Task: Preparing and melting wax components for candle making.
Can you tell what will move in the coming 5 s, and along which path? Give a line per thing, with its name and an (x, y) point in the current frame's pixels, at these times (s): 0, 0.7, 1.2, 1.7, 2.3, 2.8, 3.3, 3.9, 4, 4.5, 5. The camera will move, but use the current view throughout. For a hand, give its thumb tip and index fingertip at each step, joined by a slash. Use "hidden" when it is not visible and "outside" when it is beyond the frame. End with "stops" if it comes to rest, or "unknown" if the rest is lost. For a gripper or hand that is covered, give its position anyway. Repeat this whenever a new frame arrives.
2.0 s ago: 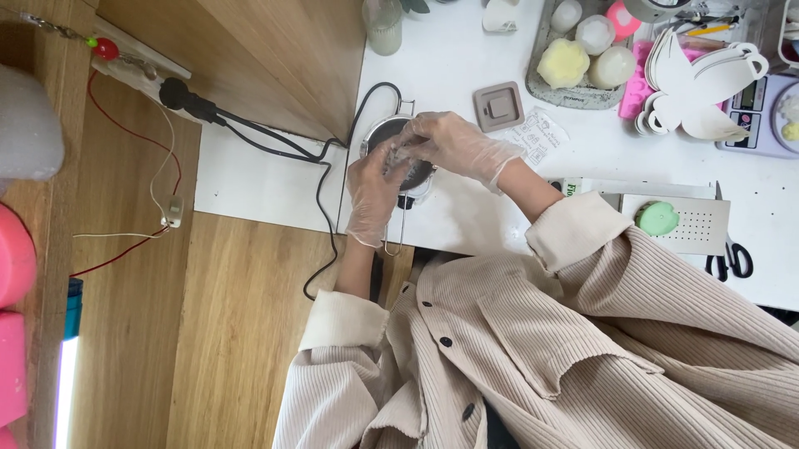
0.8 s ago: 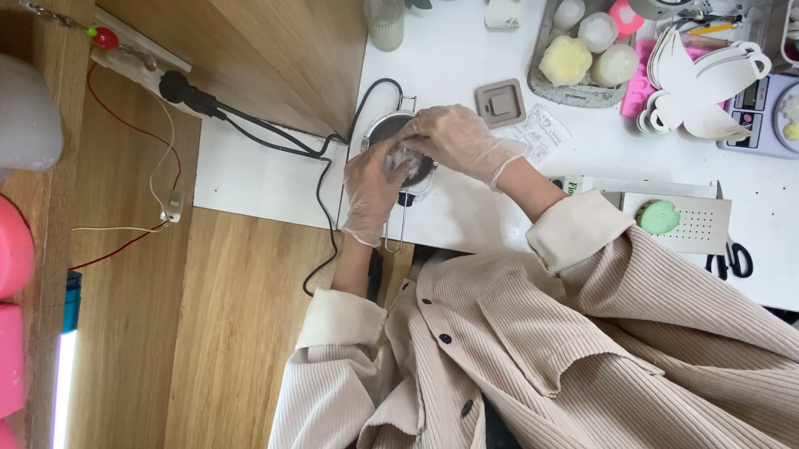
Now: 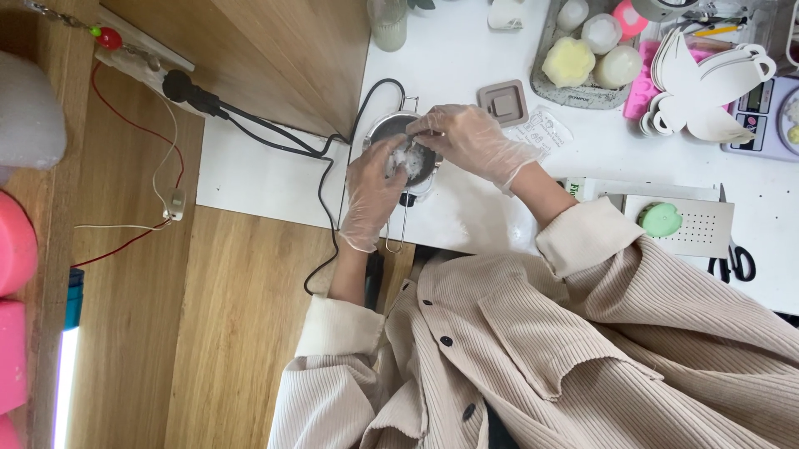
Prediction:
small wooden stirring spoon: hidden (416, 141) (424, 134) (426, 127) (423, 135) (417, 137) (427, 136) (433, 146) stops
white candle wick: hidden (419, 139) (419, 139) (462, 109) (519, 101) (594, 100) outside hidden hidden hidden hidden
left hand: (402, 163)/(401, 135) (398, 147)/(408, 137) (410, 158)/(410, 149) (405, 159)/(404, 150) (415, 156)/(414, 140) (418, 160)/(411, 143) (492, 169)/(474, 144) (520, 257)/(523, 206) (524, 267)/(527, 215) (514, 234)/(454, 214) (394, 223)/(373, 216)
right hand: (419, 143)/(413, 131) (432, 130)/(427, 120) (440, 118)/(440, 114) (471, 105)/(461, 113) (523, 126)/(501, 134) (597, 126)/(574, 134) outside (779, 23)/(788, 30) (779, 28)/(791, 36) outside (469, 118)/(477, 95)

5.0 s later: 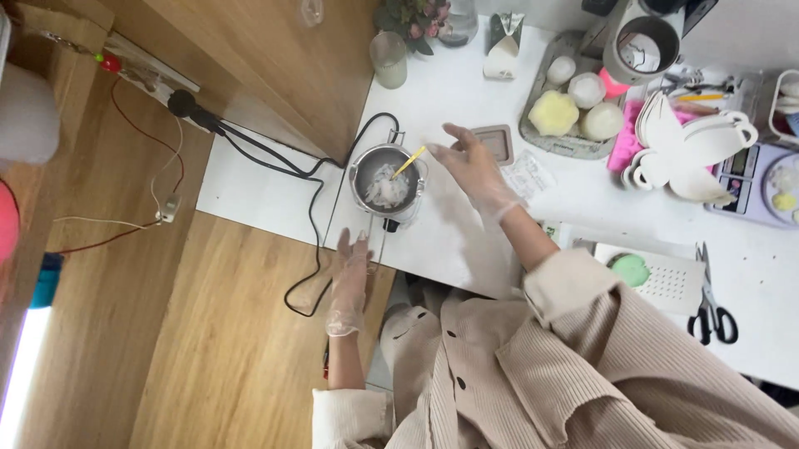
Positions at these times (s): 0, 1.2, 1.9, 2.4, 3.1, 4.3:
small wooden stirring spoon: (408, 162) (379, 173) (383, 166) (380, 166) (369, 176) (368, 177)
left hand: (363, 237)/(347, 229) (367, 241)/(386, 240) stops
right hand: (436, 148)/(449, 129) (372, 174)/(381, 167) (379, 165)/(390, 165) (378, 162)/(383, 162) (370, 172)/(375, 168) (361, 175)/(370, 168)

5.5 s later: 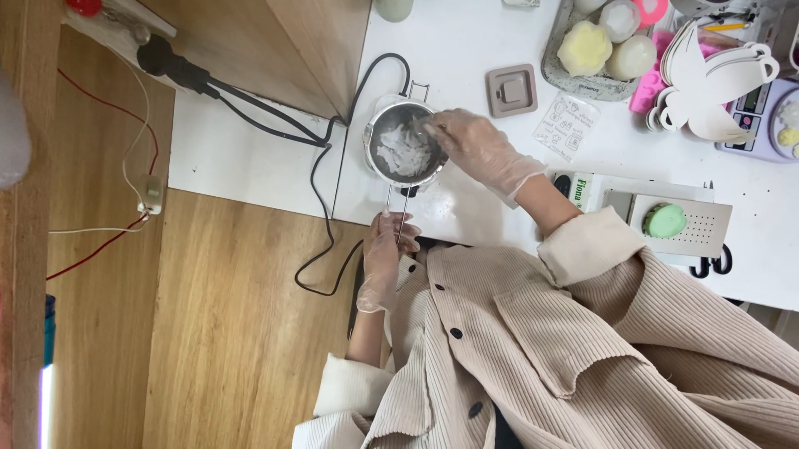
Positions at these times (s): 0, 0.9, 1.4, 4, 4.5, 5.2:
steel melting pot with wire handle: (406, 145) (406, 147) (402, 154) (515, 143) stops
small wooden stirring spoon: (421, 128) (424, 164) (435, 141) (552, 153) stops
right hand: (431, 132)/(430, 124) (435, 159)/(436, 152) (439, 146)/(439, 142) outside/(780, 187) (778, 67)/outside (654, 48)/(659, 9)

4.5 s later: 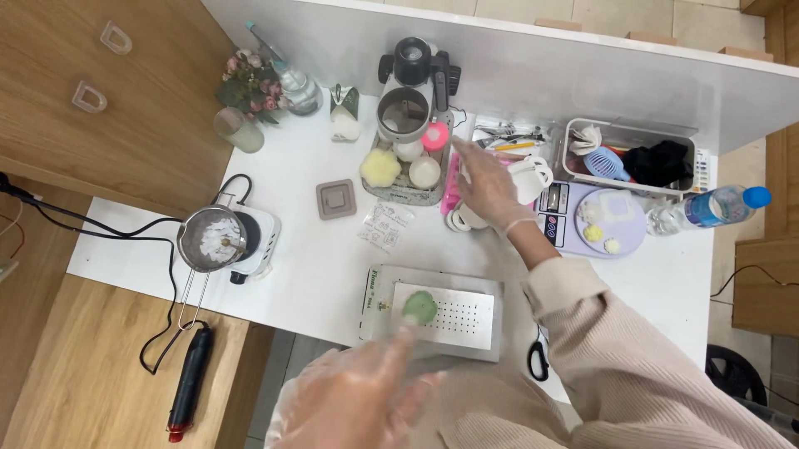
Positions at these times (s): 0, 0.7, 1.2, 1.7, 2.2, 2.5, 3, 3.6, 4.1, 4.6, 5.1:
left hand: (429, 383)/(417, 318) (328, 386)/(315, 386) (326, 385)/(315, 374) (326, 389)/(314, 374) (320, 391)/(308, 378) (321, 389)/(309, 375) (319, 385)/(306, 371) (316, 385)/(301, 376) (315, 387)/(300, 376) (325, 374)/(307, 364) (321, 380)/(306, 368)
right hand: (458, 176)/(454, 138) (436, 166)/(435, 140) (427, 162)/(433, 140) (396, 165)/(399, 133) (395, 164)/(397, 134) (391, 163)/(396, 131) (420, 178)/(413, 149) (416, 179)/(428, 154) (415, 179)/(427, 160) (396, 204)/(385, 167) (379, 208)/(378, 171)

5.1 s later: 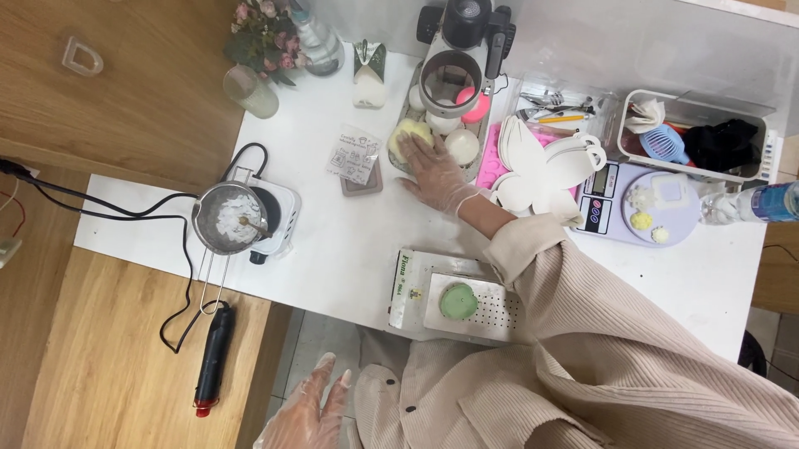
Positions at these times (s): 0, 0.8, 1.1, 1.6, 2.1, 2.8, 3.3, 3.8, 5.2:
clear printed plastic sheet: (353, 153) (353, 153) (353, 153) (353, 153) (353, 153) (353, 153) (350, 168) (345, 173) (481, 293)
left hand: (345, 379)/(326, 360) (363, 364)/(344, 343) (360, 372)/(340, 352) (370, 377)/(344, 359) (375, 325)/(360, 311) (348, 135)/(345, 100) (351, 155)/(352, 124) (350, 163)/(356, 134) (460, 270)/(472, 254)
right hand: (401, 182)/(401, 139) (448, 191)/(457, 147) (452, 189)/(461, 142) (453, 187)/(465, 140) (504, 228)/(506, 187) (539, 279)/(551, 260) (527, 314)/(535, 303) (497, 289)/(504, 277) (508, 293)/(513, 278)

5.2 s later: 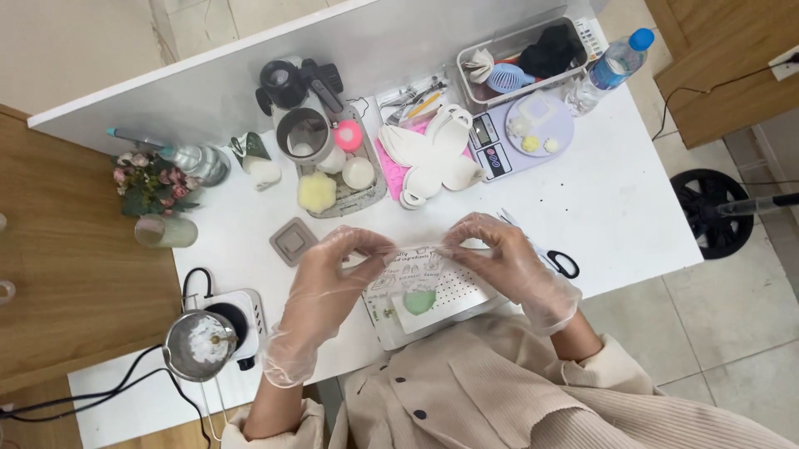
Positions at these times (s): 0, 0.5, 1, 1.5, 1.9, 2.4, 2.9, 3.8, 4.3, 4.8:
clear printed plastic sheet: (412, 269) (470, 217) (554, 23) (535, 23) (542, 27) stops
left hand: (389, 262)/(391, 244) (434, 220)/(410, 203) (357, 284)/(337, 267) (352, 288)/(337, 278) (361, 270)/(348, 257) (331, 284)/(327, 267) (254, 369)/(263, 344) (186, 447)/(221, 420) (235, 418)/(273, 398) (314, 408)/(340, 387)
right hand: (453, 254)/(449, 241) (495, 187)/(494, 181) (566, 23)/(566, 31) outside/(555, 13) (553, 10)/(531, 26) (524, 98)/(493, 114) (394, 221)/(378, 222) (339, 392)/(352, 348) (588, 447)/(570, 390) (742, 381)/(708, 341)

